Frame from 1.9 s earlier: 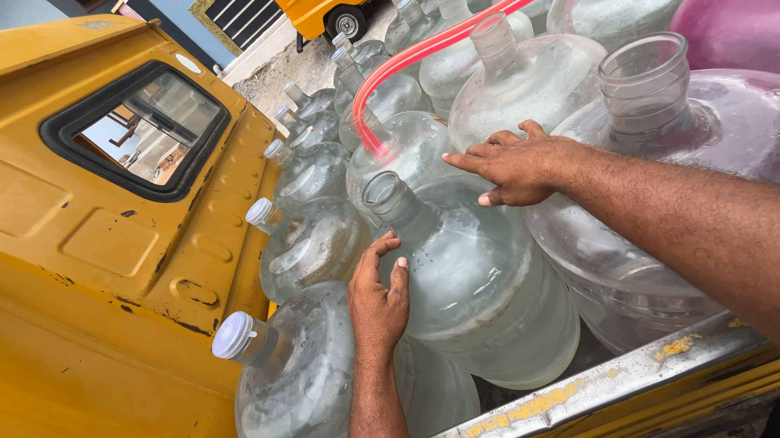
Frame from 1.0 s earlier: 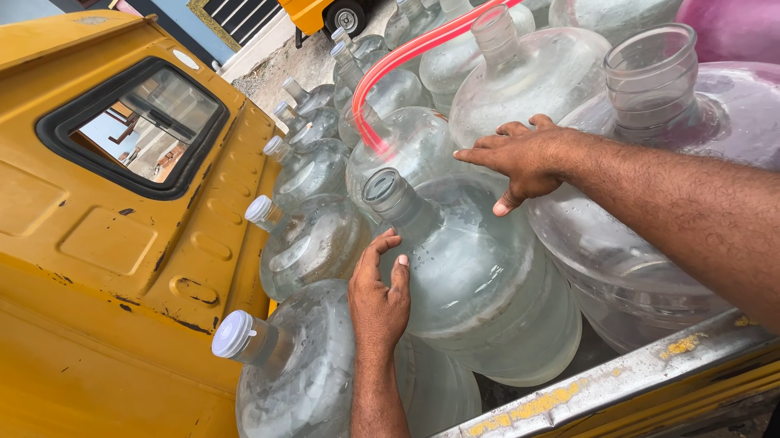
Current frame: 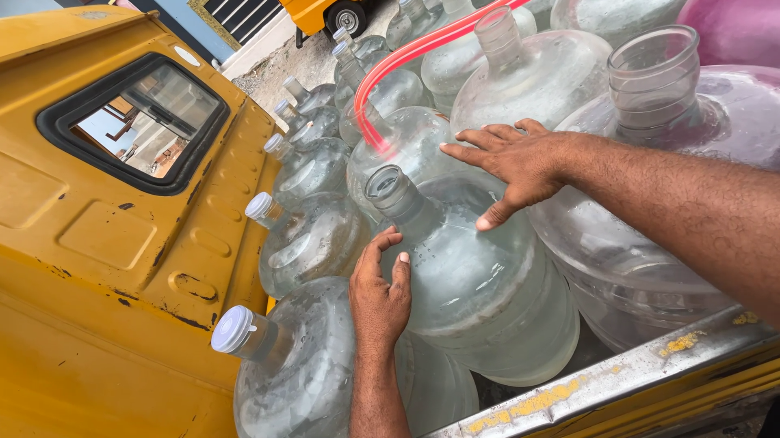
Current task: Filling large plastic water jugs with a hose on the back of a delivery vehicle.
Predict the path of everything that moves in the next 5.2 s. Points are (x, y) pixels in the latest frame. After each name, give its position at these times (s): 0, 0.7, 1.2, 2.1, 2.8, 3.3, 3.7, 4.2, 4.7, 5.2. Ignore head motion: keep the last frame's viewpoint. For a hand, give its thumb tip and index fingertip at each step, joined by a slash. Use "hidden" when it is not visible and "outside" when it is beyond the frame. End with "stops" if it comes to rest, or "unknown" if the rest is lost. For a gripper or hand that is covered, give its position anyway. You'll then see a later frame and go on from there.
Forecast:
right hand: (488, 235)/(449, 154) (469, 215)/(449, 156) (491, 249)/(437, 171) (480, 195)/(473, 187) (465, 210)/(480, 156) (504, 271)/(451, 190) (458, 210)/(472, 165) (476, 232)/(455, 173) (486, 258)/(459, 188) (473, 142)/(491, 123)

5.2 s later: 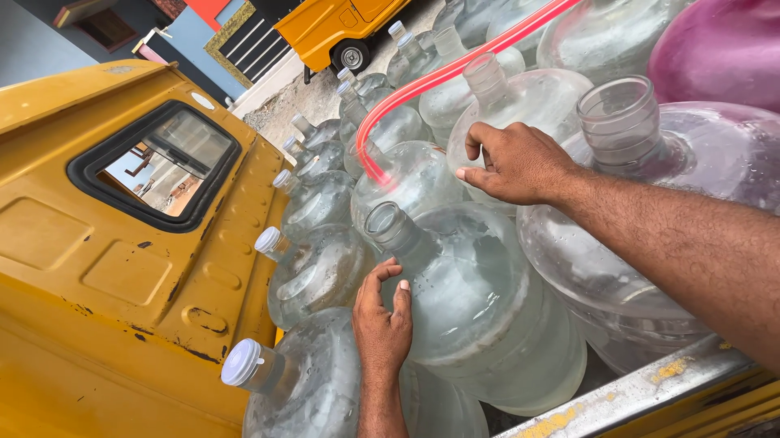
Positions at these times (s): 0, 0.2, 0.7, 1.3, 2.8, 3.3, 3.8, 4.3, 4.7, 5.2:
left hand: (402, 284)/(398, 271) (402, 282)/(394, 266) (385, 285)/(376, 261) (452, 301)/(366, 245) (424, 301)/(331, 258) (419, 309)/(344, 255) (407, 297)/(332, 257) (480, 335)/(376, 246) (485, 318)/(383, 240) (472, 284)/(374, 242)
right hand: (464, 179)/(480, 160) (464, 197)/(490, 197) (465, 207)/(492, 205) (469, 217)/(489, 209) stops

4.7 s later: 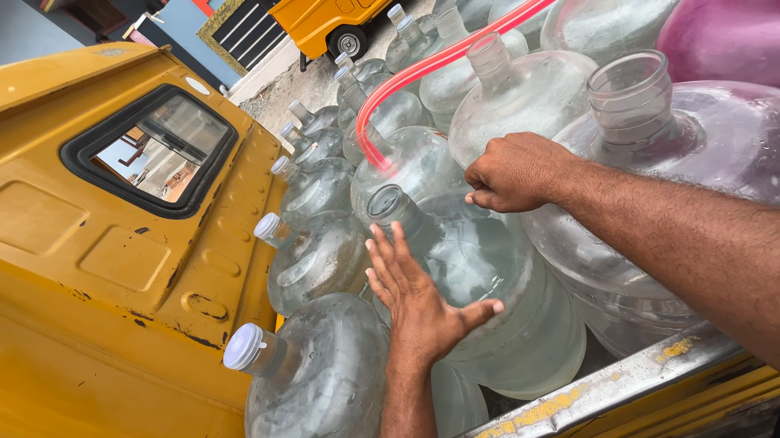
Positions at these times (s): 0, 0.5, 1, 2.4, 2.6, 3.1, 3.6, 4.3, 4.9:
left hand: (488, 301)/(385, 224) (475, 268)/(376, 226) (429, 265)/(350, 236) (492, 310)/(433, 231) (493, 331)/(435, 234) (453, 300)/(367, 234) (426, 272)/(354, 236) (417, 270)/(359, 238) (415, 272)/(362, 241)
right hand: (473, 205)/(491, 197) (471, 202)/(492, 196) (473, 201)/(498, 196) (472, 208)/(490, 197) (470, 208)/(489, 198) (471, 208)/(490, 199) (474, 209)/(492, 199) (469, 224)/(500, 202) (483, 201)/(492, 190)

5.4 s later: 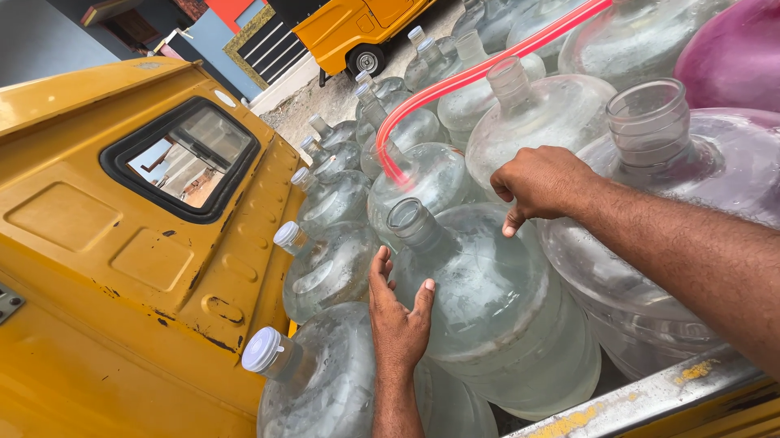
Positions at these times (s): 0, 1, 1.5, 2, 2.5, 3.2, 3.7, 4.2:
empty translucent plastic water jug: (540, 125) (540, 125) (540, 125) (540, 125) (540, 125) (540, 125) (509, 142) (526, 139)
left hand: (431, 282)/(382, 250) (430, 283)/(383, 252) (429, 284)/(382, 252) (428, 283)/(383, 254) (432, 287)/(384, 255) (425, 297)/(406, 280) unknown
right hand: (508, 238)/(517, 201) (515, 226)/(507, 199) (527, 199)/(508, 192) (486, 206)/(512, 202) (488, 222)/(509, 212) (502, 255)/(499, 209) (507, 191)/(531, 135) (511, 184)/(556, 130)

